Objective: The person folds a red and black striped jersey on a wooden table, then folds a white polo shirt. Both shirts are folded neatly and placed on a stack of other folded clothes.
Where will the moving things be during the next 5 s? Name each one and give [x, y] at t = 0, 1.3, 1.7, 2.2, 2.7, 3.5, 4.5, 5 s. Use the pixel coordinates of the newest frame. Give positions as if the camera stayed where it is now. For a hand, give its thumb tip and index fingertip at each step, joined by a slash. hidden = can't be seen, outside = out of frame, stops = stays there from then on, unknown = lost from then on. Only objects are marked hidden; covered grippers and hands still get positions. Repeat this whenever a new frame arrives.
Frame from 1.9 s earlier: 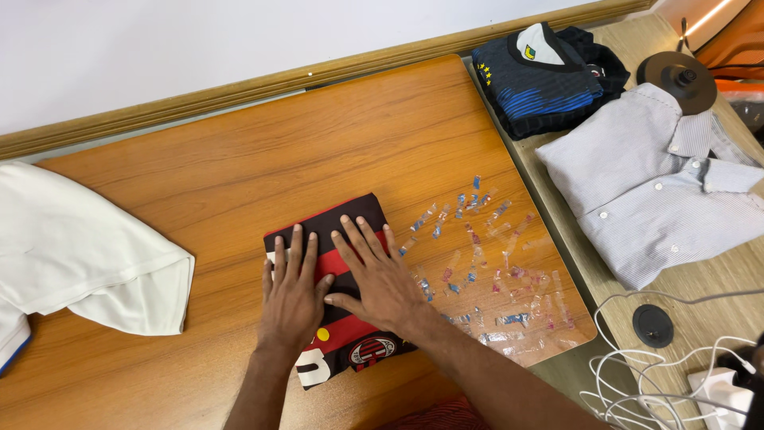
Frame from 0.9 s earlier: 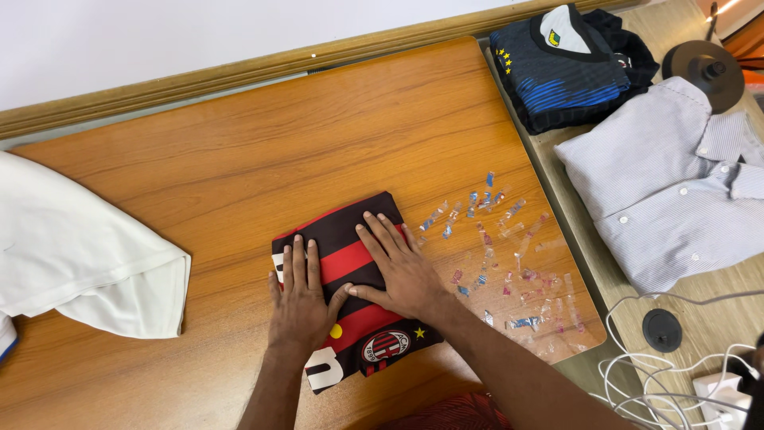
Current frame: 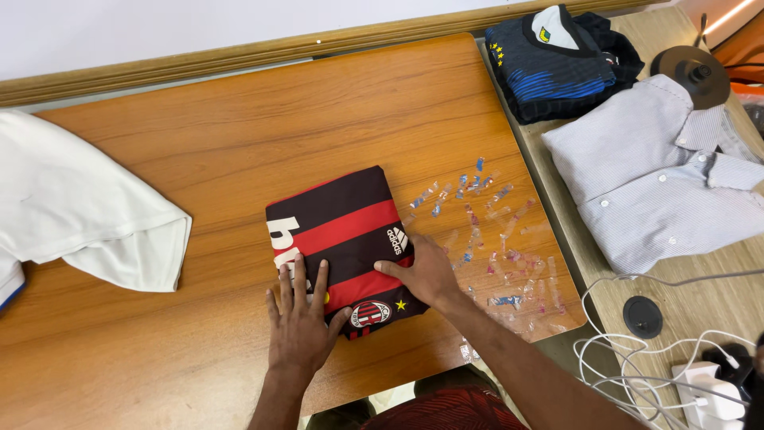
red and black striped jersey: [343, 252] [354, 245] [356, 247] [357, 256] [411, 195] [586, 56] [568, 60] [568, 60]
left hand: [351, 308]/[321, 260] [308, 281]/[308, 285] [296, 263]/[285, 265] [317, 278]/[300, 278] [386, 210]/[364, 190] [550, 30]/outside [495, 198]/[484, 176] [332, 246]/[317, 235]
right hand: [377, 267]/[401, 242] [391, 288]/[392, 281] [394, 264]/[422, 245] [397, 271]/[408, 244] [460, 212]/[465, 193] [590, 108]/[603, 86] [490, 178]/[487, 176] [375, 229]/[377, 225]

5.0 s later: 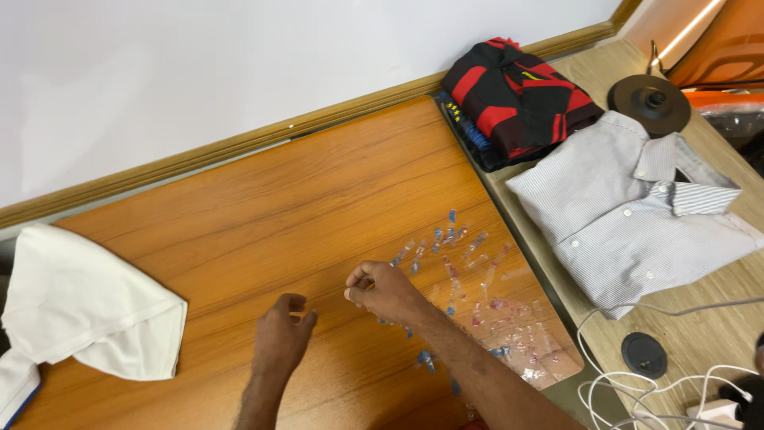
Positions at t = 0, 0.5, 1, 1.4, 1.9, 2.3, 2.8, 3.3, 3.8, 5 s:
white polo shirt with blue trim: [81, 305] [81, 305] [78, 308] [109, 340] [131, 339] [221, 311] [236, 308] [226, 335] [231, 329] [292, 319]
left hand: [315, 312]/[300, 300] [219, 373]/[188, 354] [250, 317]/[234, 297] [322, 334]/[323, 312] [326, 314]/[327, 291] [232, 360]/[210, 359] [295, 336]/[290, 322] [354, 367]/[368, 344] [297, 326]/[291, 297] [204, 355]/[183, 320]
right hand: [349, 294]/[353, 288] [301, 332]/[306, 327] [285, 312]/[302, 312] [301, 294]/[294, 311] [330, 261]/[330, 269] [443, 233]/[440, 233] [376, 282]/[383, 261] [340, 327]/[347, 309] [345, 282]/[338, 279] [456, 197]/[460, 189]

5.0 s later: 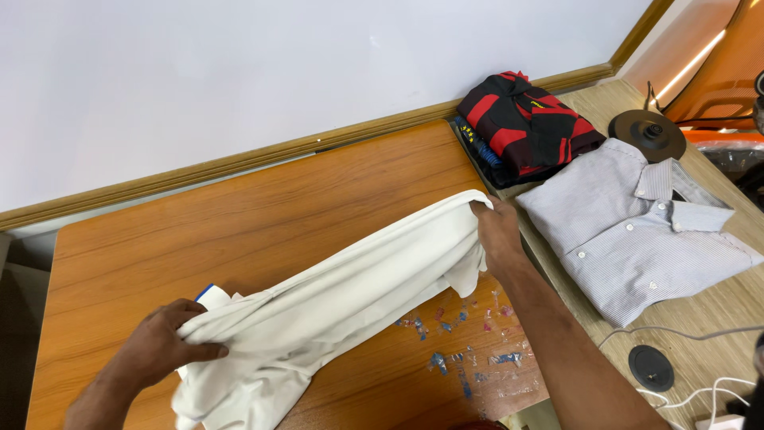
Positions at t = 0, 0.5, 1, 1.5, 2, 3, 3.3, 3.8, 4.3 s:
white polo shirt with blue trim: [316, 311] [319, 317] [308, 295] [320, 318] [312, 305] [293, 322] [336, 332] outside [358, 376]
left hand: [223, 349]/[202, 314] [220, 365]/[204, 354] [194, 248]/[211, 249] [308, 297]/[291, 250] [241, 273]/[261, 274] [170, 298]/[187, 298] [270, 381]/[242, 378] outside [110, 360]/[115, 365]
right hand: [472, 201]/[474, 197] [475, 227]/[480, 223] [449, 229]/[451, 221] [306, 274]/[311, 254] [339, 320]/[346, 288] [430, 290]/[418, 277] [459, 306]/[441, 291] [509, 408]/[508, 394] [528, 279]/[537, 257]

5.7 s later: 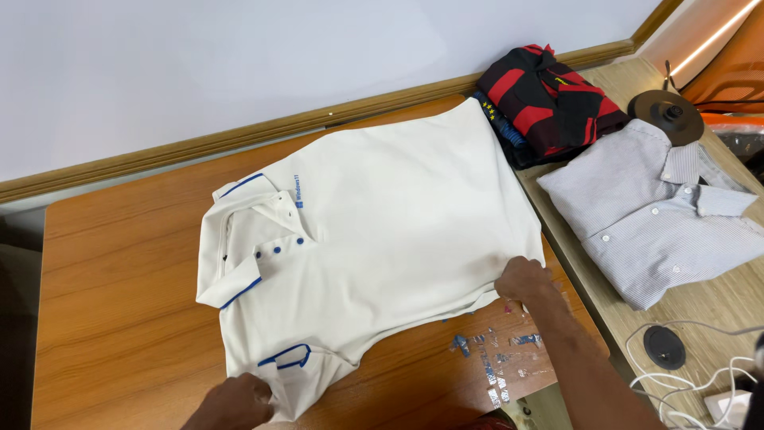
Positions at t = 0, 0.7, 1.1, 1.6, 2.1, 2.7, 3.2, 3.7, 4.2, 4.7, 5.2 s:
white polo shirt with blue trim: [376, 239] [386, 241] [396, 258] [394, 255] [399, 253] [394, 256] [391, 259] [392, 261] stops
left hand: [267, 408]/[266, 399] [325, 362]/[311, 327] [328, 350]/[319, 354] [322, 333]/[315, 320] [332, 330]/[317, 304] [328, 317]/[325, 320] [319, 312]/[322, 314] [326, 308]/[319, 312] [324, 313]/[324, 316] [329, 314]/[328, 315] [331, 316]/[330, 312]
right hand: [511, 295]/[514, 289] [396, 338]/[386, 305] [409, 345]/[418, 341] [349, 333]/[345, 320] [343, 299]/[333, 290] [335, 300]/[334, 293] [329, 305]/[335, 301] [332, 307]/[334, 301] [332, 320]/[334, 311] [339, 307]/[329, 299] [353, 305]/[336, 282]

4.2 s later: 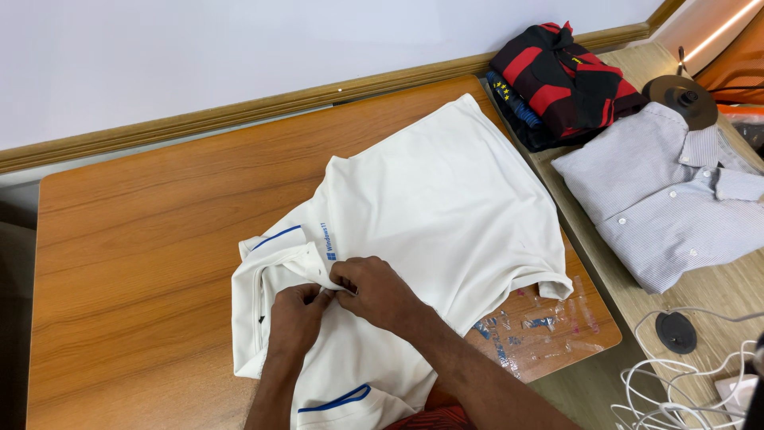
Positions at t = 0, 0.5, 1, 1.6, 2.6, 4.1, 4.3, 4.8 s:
left hand: [330, 291]/[328, 294] [336, 291]/[333, 294] [337, 294]/[335, 291] [319, 314]/[313, 317] [321, 299]/[317, 297] [313, 292]/[313, 280] stops
right hand: [341, 297]/[343, 288] [347, 285]/[336, 276] [361, 283]/[343, 260] [360, 279]/[355, 273] [334, 263]/[331, 251] [325, 271]/[333, 267] [320, 279]/[326, 270] [323, 284]/[328, 274]

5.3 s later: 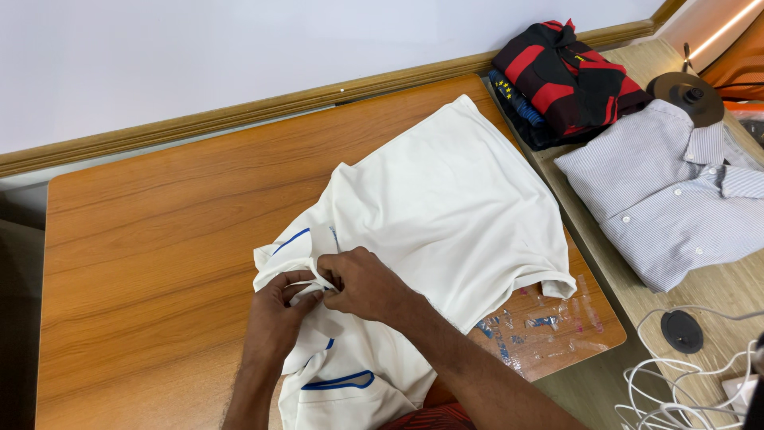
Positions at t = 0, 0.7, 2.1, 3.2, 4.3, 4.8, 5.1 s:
left hand: [318, 295]/[315, 280] [322, 295]/[315, 292] [305, 287]/[309, 302] [312, 287]/[314, 299] [313, 298]/[310, 289] [313, 289]/[326, 291] [310, 277]/[326, 290]
right hand: [329, 299]/[336, 285] [341, 281]/[329, 269] [316, 281]/[315, 275] [320, 297]/[324, 279] [327, 302]/[326, 283] [332, 294]/[335, 280] [331, 292]/[324, 276]

